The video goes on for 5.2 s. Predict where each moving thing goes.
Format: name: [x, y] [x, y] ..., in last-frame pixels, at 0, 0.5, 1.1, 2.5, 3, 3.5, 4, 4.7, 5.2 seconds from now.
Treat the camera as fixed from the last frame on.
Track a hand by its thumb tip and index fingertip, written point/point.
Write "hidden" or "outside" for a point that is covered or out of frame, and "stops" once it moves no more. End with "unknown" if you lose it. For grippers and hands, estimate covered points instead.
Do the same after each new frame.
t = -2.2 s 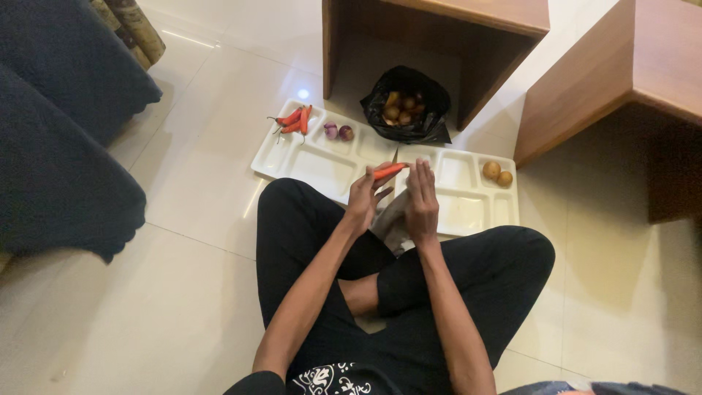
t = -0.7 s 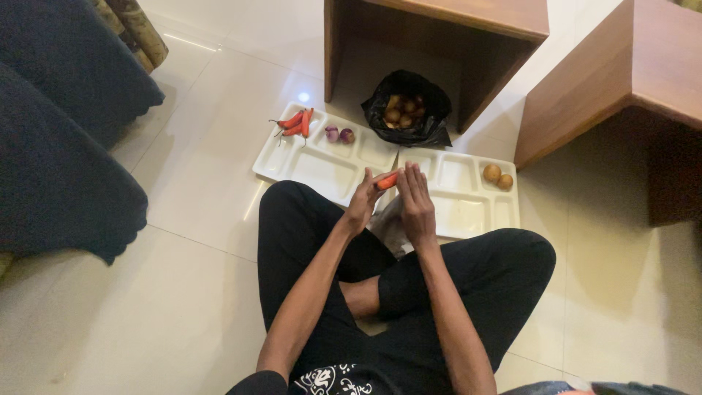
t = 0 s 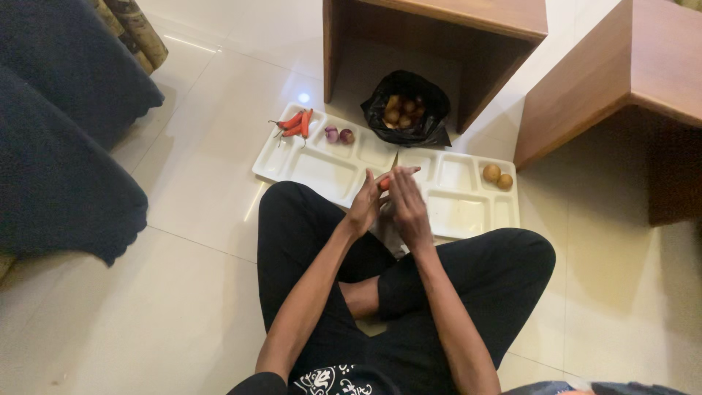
left hand: [366, 170]/[401, 169] [364, 169]/[402, 171] [364, 169]/[398, 166] [370, 172]/[401, 171] [374, 174]/[402, 171] [383, 181]/[399, 173] stops
right hand: [404, 198]/[393, 173] [403, 195]/[396, 170] [395, 197]/[386, 174] [412, 191]/[409, 168] [419, 191]/[415, 165] [408, 192]/[405, 170] [404, 191]/[401, 170] [412, 193]/[408, 170] [412, 192]/[409, 170]

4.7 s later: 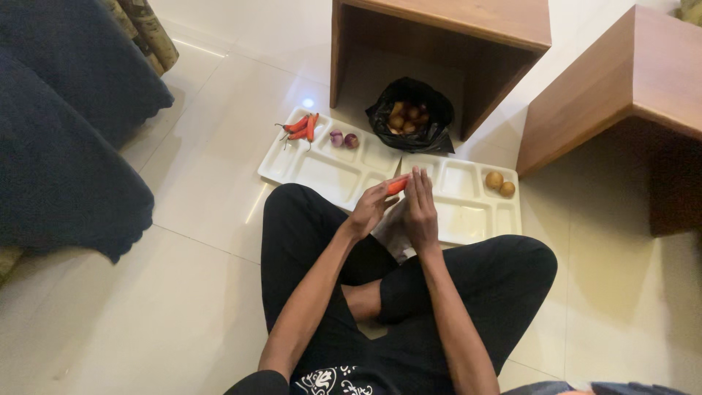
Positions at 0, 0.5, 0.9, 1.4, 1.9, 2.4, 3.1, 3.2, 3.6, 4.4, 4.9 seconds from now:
left hand: [386, 184]/[403, 177] [384, 184]/[403, 177] [374, 178]/[404, 176] [366, 174]/[402, 176] [368, 175]/[403, 176] [368, 176]/[403, 175] [381, 181]/[402, 174] [382, 182]/[402, 175] [380, 182]/[405, 179] [382, 183]/[402, 179] [371, 176]/[402, 176]
right hand: [414, 197]/[411, 173] [414, 196]/[412, 173] [407, 195]/[407, 175] [409, 199]/[402, 175] [402, 199]/[399, 177] [396, 203]/[388, 183] [407, 198]/[402, 175] [412, 195]/[410, 173] [398, 200]/[392, 181] [408, 195]/[407, 174] [407, 197]/[402, 174]

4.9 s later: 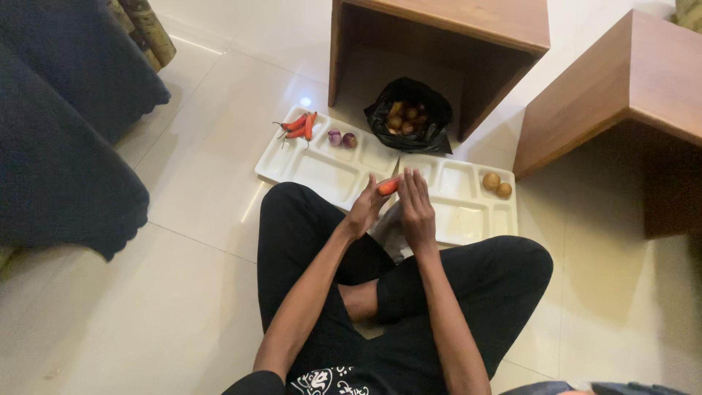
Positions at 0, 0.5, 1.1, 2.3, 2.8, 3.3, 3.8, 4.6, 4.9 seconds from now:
red chili pepper: [389, 187] [388, 187] [393, 187] [396, 187] [393, 188] [403, 179] [401, 179] [398, 186] [401, 180]
left hand: [371, 175]/[403, 175] [365, 173]/[402, 174] [388, 186]/[401, 191] [389, 185]/[401, 173] [384, 179]/[396, 167] [370, 174]/[392, 165] [372, 175]/[392, 167] [389, 182]/[400, 170] [375, 176]/[395, 167]
right hand: [408, 196]/[403, 173] [400, 197]/[396, 175] [407, 197]/[403, 175] [413, 195]/[408, 172] [409, 197]/[401, 175] [395, 203]/[386, 182] [388, 205]/[381, 183] [415, 194]/[412, 171] [388, 206]/[380, 185]

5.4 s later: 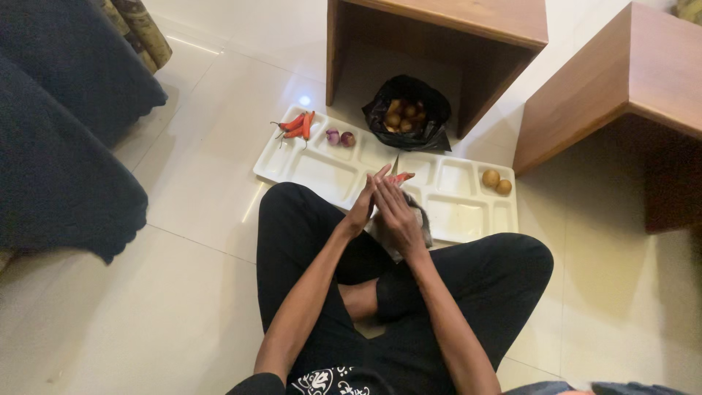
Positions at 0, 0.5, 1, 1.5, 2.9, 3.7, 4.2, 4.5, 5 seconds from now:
red chili pepper: [399, 179] [387, 187] [389, 187] [391, 188] [396, 178] [384, 187] [396, 177] [389, 186] [389, 187]
right hand: [384, 207]/[376, 183] [399, 197]/[391, 175] [404, 193]/[401, 171] [409, 191]/[407, 170] [381, 206]/[374, 186] [398, 195]/[389, 175] [384, 206]/[378, 183] [404, 193]/[402, 169] [411, 195]/[404, 169]

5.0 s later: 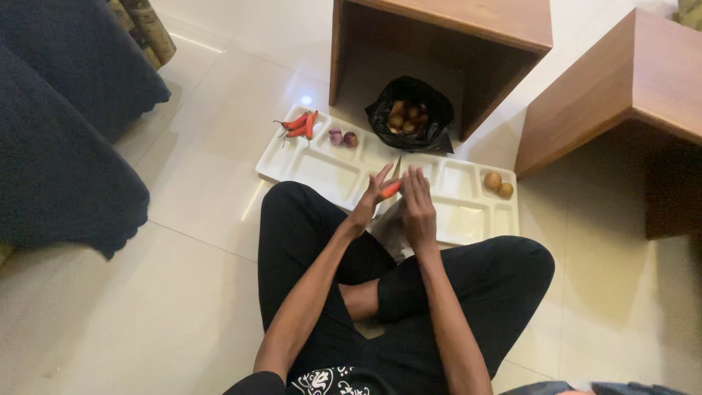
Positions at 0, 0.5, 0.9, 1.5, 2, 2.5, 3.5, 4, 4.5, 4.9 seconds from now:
red chili pepper: [392, 189] [391, 187] [402, 180] [400, 180] [400, 180] [393, 186] [402, 173] [395, 180] [392, 179] [387, 181]
left hand: [369, 176]/[390, 164] [389, 184]/[395, 171] [376, 179]/[392, 167] [364, 177]/[388, 167] [364, 176]/[391, 165] [380, 181]/[393, 169] [375, 175]/[394, 168] [392, 186]/[400, 175] [387, 180]/[395, 171] [378, 176]/[392, 173]
right hand: [413, 198]/[407, 171] [406, 197]/[402, 174] [394, 203]/[386, 181] [393, 206]/[384, 184] [393, 205]/[382, 183] [408, 199]/[406, 175] [389, 203]/[381, 184] [408, 200]/[401, 177] [405, 200]/[395, 179] [402, 203]/[388, 183]

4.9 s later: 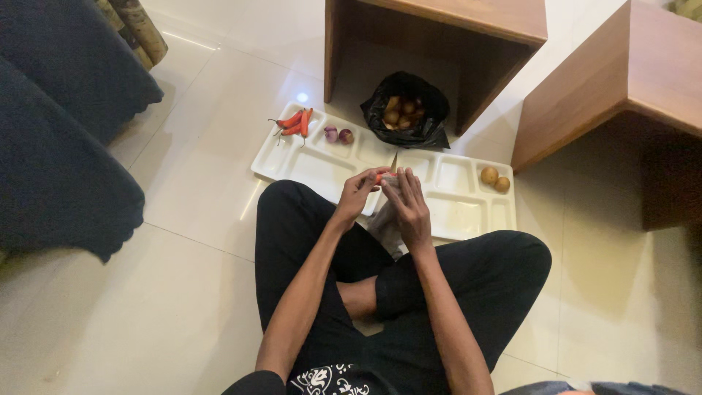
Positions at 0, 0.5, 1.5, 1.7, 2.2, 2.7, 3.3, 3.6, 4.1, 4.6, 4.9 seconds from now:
red chili pepper: [383, 178] [390, 179] [392, 177] [398, 182] [398, 182] [396, 178] [392, 182] [399, 173] [392, 184] [401, 186] [395, 172]
left hand: [374, 172]/[388, 170] [380, 175]/[393, 172] [389, 183]/[397, 169] [390, 186]/[396, 167] [389, 188]/[391, 163] [385, 182]/[389, 162] [386, 183]/[388, 159] [381, 179]/[390, 161] [380, 179]/[394, 163] [396, 195]/[403, 174] [370, 175]/[391, 163]
right hand: [398, 200]/[384, 180] [409, 191]/[405, 170] [405, 199]/[399, 173] [416, 194]/[414, 167] [415, 192]/[416, 168] [415, 195]/[415, 171] [404, 196]/[398, 173] [395, 200]/[385, 180] [405, 195]/[401, 175] [420, 194]/[420, 169] [391, 200]/[385, 179]

